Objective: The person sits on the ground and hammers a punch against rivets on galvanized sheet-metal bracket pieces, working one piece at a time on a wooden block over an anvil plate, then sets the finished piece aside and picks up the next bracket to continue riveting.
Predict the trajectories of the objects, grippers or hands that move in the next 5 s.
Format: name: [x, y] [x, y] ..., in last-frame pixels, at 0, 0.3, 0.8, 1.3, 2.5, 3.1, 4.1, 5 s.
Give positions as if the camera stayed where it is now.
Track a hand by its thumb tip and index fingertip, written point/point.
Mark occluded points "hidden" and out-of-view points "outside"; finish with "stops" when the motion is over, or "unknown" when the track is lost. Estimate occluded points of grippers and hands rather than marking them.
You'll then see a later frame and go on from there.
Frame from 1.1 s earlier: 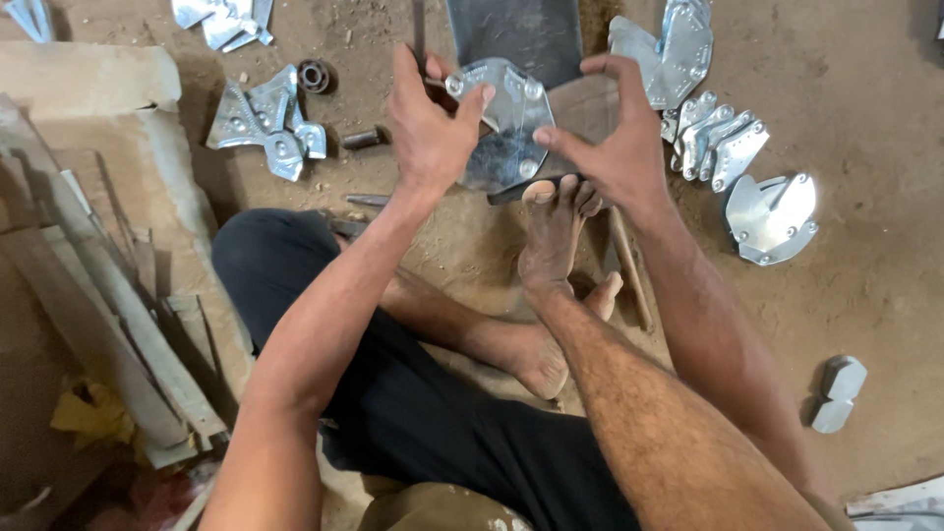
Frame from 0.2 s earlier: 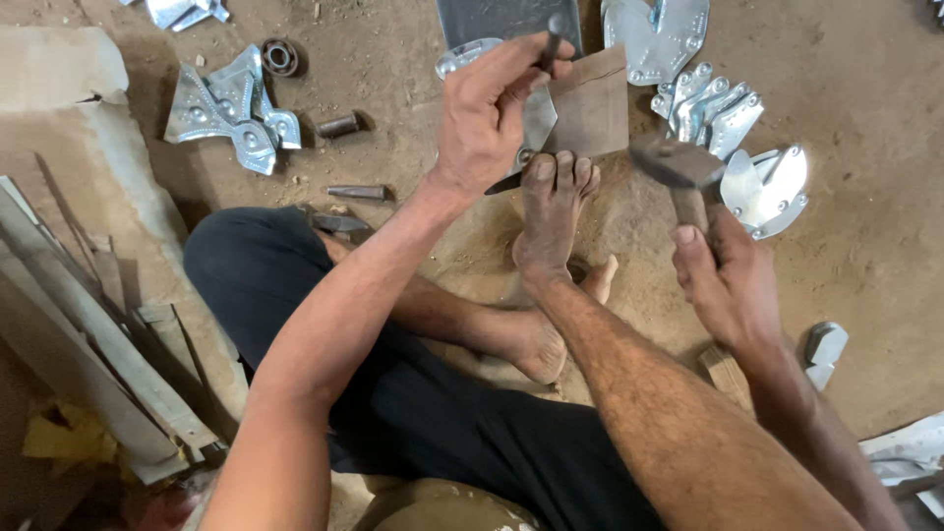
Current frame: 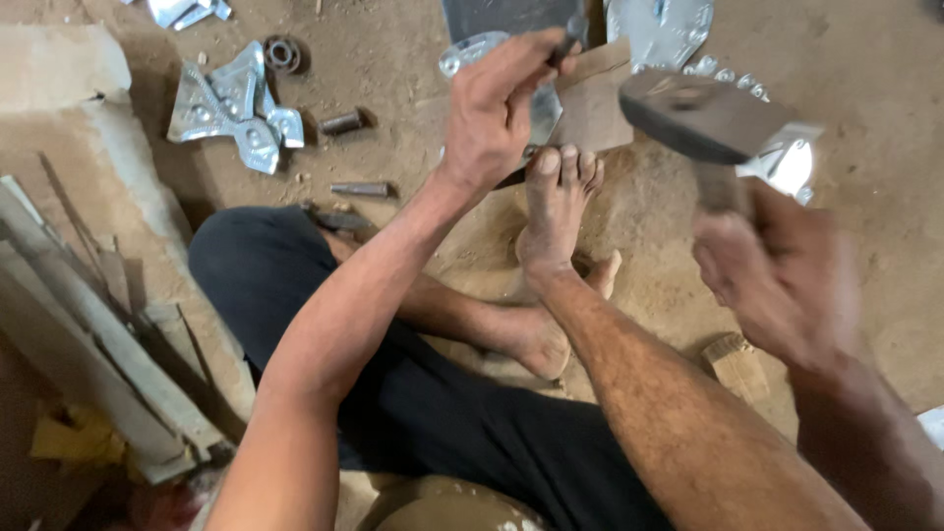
wooden-handled hammer: [714, 155] [707, 81] [709, 67] [729, 78] [737, 86] [808, 148] [699, 175] [627, 219]
dark steel punch: [562, 47] [579, 48] [578, 53] [578, 60] [591, 65] [557, 65] [535, 15] [501, 19]
shiny riveted metal bracket plate: [513, 97] [509, 91] [511, 88] [510, 90] [510, 88] [517, 104] [522, 130] [508, 115]
left hand: [539, 68]/[566, 41] [536, 73]/[567, 42] [538, 77]/[566, 44] [537, 81]/[569, 51] [541, 78]/[576, 44] [534, 76]/[560, 50] [535, 55]/[552, 35] [530, 122]/[478, 64]
right hand: [711, 209]/[700, 239] [696, 144]/[706, 187] [702, 156]/[705, 198] [728, 159]/[723, 188] [728, 171]/[711, 211] [706, 195]/[686, 228] [688, 215]/[686, 212] [603, 50]/[592, 36]

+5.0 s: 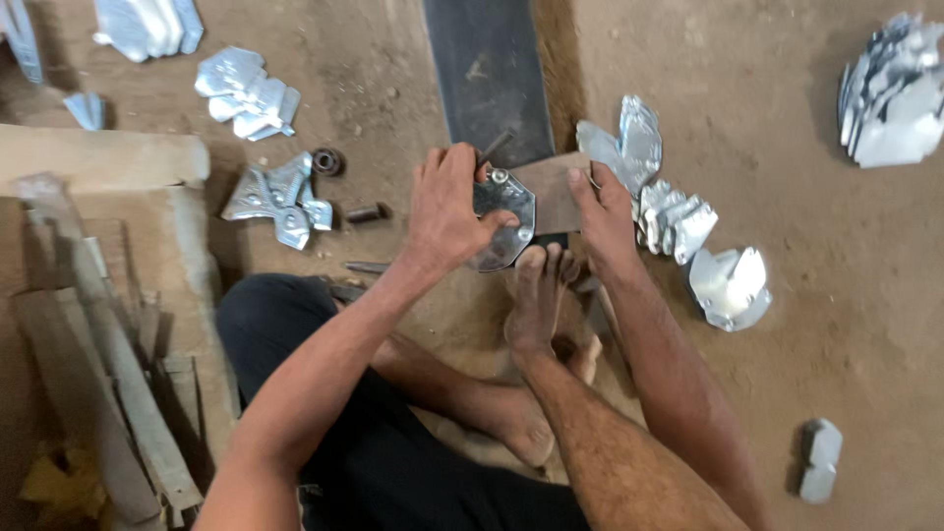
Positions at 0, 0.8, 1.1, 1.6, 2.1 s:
wooden-handled hammer: [602, 307] [646, 302] [644, 274] [637, 231] [638, 229]
dark steel punch: [496, 148] [554, 192] [564, 201] stops
left hand: [518, 223]/[476, 178] [532, 200]/[557, 186] [525, 208]/[561, 194] [522, 212]/[559, 192] [526, 216]/[563, 200]
right hand: [578, 173]/[570, 163] [658, 331]/[666, 319] [663, 317]/[657, 309] [641, 273]/[663, 309] [662, 276]/[654, 286]

